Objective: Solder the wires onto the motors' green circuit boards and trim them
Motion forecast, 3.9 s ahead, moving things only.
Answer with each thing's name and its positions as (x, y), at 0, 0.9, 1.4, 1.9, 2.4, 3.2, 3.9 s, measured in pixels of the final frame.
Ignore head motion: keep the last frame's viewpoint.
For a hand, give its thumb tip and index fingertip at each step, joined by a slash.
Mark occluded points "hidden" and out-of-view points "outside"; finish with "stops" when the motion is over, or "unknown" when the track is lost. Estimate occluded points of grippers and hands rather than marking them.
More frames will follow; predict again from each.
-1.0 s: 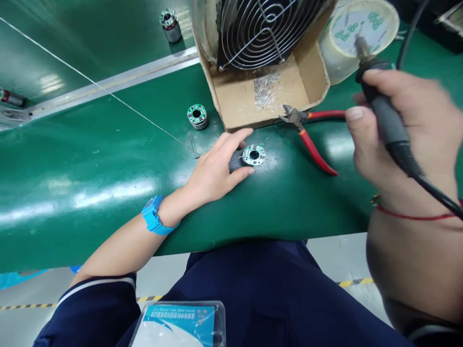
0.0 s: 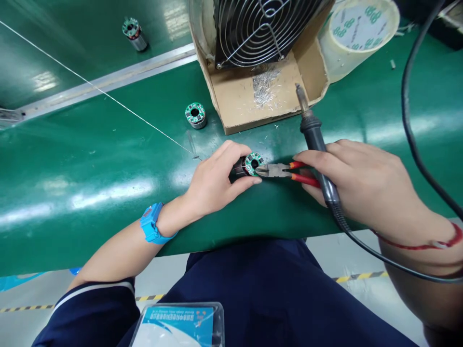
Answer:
soldering iron: (317, 149) (359, 105) (351, 97) (385, 134) (333, 156) (315, 167) (267, 163)
red-handled wire cutters: (291, 172) (300, 118) stops
solder wire: (174, 141) (174, 141) (174, 141) (174, 141) (174, 141) (174, 141) (165, 151)
motor with green circuit board: (252, 165) outside outside stops
motor with green circuit board: (134, 34) (134, 34) (69, 9) (196, 158) (268, 182) (263, 188) (253, 157)
left hand: (256, 177)/(251, 157) (163, 38)/(153, 26) (124, 69)/(112, 54) (203, 170)/(205, 150) (281, 204)/(276, 169) (280, 210)/(275, 173) (220, 163)/(228, 153)
right hand: (297, 177)/(293, 162) (331, 113)/(358, 64) (320, 113)/(337, 73) (331, 140)/(358, 93) (279, 164)/(280, 118) (278, 171)/(277, 154) (259, 166)/(239, 142)

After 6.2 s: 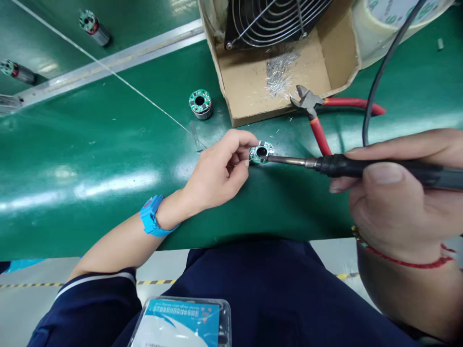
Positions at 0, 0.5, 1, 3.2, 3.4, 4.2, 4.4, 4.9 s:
soldering iron: (376, 171) (406, 131) (431, 97) hidden (382, 97) (430, 228) (423, 252) (386, 231)
solder wire: (179, 124) (180, 127) (195, 227) stops
motor with green circuit board: (261, 152) (260, 154) (262, 155) (70, 19) stops
motor with green circuit board: (93, 27) (93, 27) (93, 27) outside (55, 70) (313, 263) hidden (340, 286)
left hand: (239, 164)/(258, 149) (239, 159)/(255, 149) (252, 167)/(266, 144) (11, 51)/outside (94, 83)/(87, 72) (299, 250)/(285, 202) (319, 286)/(311, 229) (315, 270)/(309, 222)

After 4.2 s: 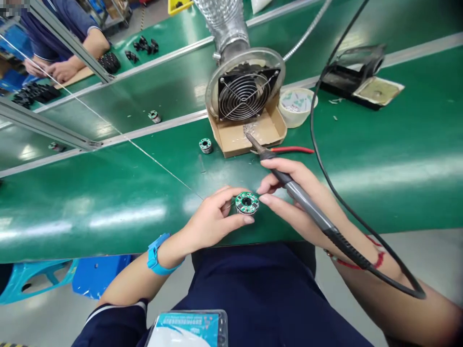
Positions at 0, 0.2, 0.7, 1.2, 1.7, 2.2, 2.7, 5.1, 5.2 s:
soldering iron: (289, 185) (294, 198) (285, 194) (276, 174) (240, 179) (245, 177) (288, 170) hidden (314, 132)
solder wire: (184, 183) (184, 183) (184, 183) (184, 183) (177, 158) (178, 160) (185, 159) (190, 159) (190, 159)
motor with green circuit board: (247, 203) (263, 224) (256, 208) (248, 175) (240, 170) (233, 166) (228, 163) stops
left hand: (257, 220)/(253, 197) (266, 237)/(267, 210) (266, 231)/(265, 206) (254, 199)/(254, 183) (225, 193)/(224, 158) (227, 193)/(224, 163) (225, 180)/(229, 183) (236, 181)/(238, 161) (238, 182)/(240, 162)
right hand: (262, 197)/(260, 165) (262, 208)/(255, 176) (257, 200)/(251, 179) (251, 185)/(254, 157) (228, 182)/(222, 167) (231, 183)/(228, 163) (270, 178)/(266, 156) unknown

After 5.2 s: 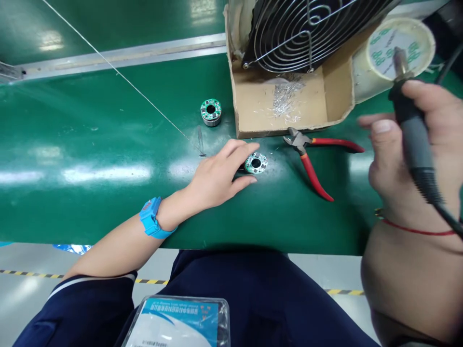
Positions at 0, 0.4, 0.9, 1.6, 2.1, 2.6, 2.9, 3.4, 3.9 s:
soldering iron: (411, 125) (355, 150) (348, 177) (363, 139) (384, 144) (375, 161) (368, 176) (327, 174) (328, 178)
red-handled wire cutters: (307, 147) (304, 154) (318, 181) (321, 134) stops
motor with green circuit board: (255, 164) (259, 165) (256, 173) hidden (151, 2) outside stops
motor with green circuit board: (211, 112) (211, 112) (211, 112) (211, 112) (211, 112) (211, 125) (257, 177) (279, 195) (282, 194)
left hand: (248, 175)/(257, 147) (252, 181)/(261, 157) (260, 187)/(255, 165) (250, 153)/(238, 124) (167, 28)/(153, 8) (213, 141)/(217, 122) (257, 196)/(262, 165) (276, 217)/(275, 180) (274, 216)/(279, 182)
right hand: (371, 135)/(409, 86) (309, 175)/(325, 150) (314, 193)/(316, 174) (309, 159)/(328, 135) (354, 142)/(366, 114) unknown

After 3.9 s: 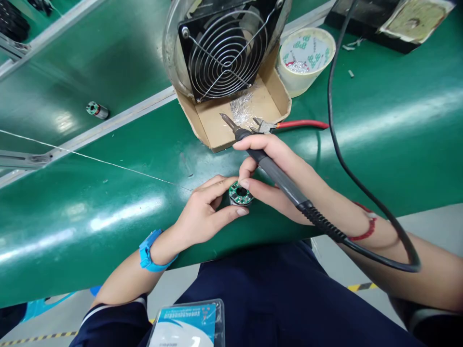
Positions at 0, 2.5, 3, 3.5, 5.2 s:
soldering iron: (273, 172) (300, 196) (315, 165) (331, 134) (319, 127)
solder wire: (166, 182) (168, 161) stops
motor with green circuit board: (240, 195) (220, 178) (223, 176) (224, 178) (120, 73)
left hand: (252, 212)/(250, 183) (225, 185)/(231, 160) (229, 182)/(232, 165) (233, 184)/(236, 165) (158, 88)/(150, 77)
right hand: (244, 180)/(235, 152) (273, 198)/(278, 186) unknown

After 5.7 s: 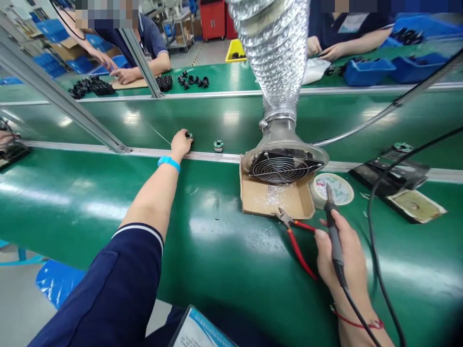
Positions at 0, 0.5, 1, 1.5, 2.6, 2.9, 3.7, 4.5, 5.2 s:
soldering iron: (333, 231) (322, 244) (307, 262) (300, 263) (286, 262) (273, 248) (299, 253) (318, 269) (316, 266)
solder wire: (162, 137) (162, 137) (162, 137) (162, 137) (209, 197) (205, 194) (201, 200) (201, 201) (206, 197)
motor with green circuit board: (188, 136) (224, 211) (268, 259) (266, 262) (261, 244) (259, 238) stops
left hand: (198, 131)/(193, 124) (226, 221)/(231, 207) (276, 283)/(273, 254) (275, 291)/(271, 258) (250, 239)/(256, 236) (248, 238)/(254, 227) (246, 236)/(246, 240) (244, 237)/(247, 242) (254, 245)/(265, 233)

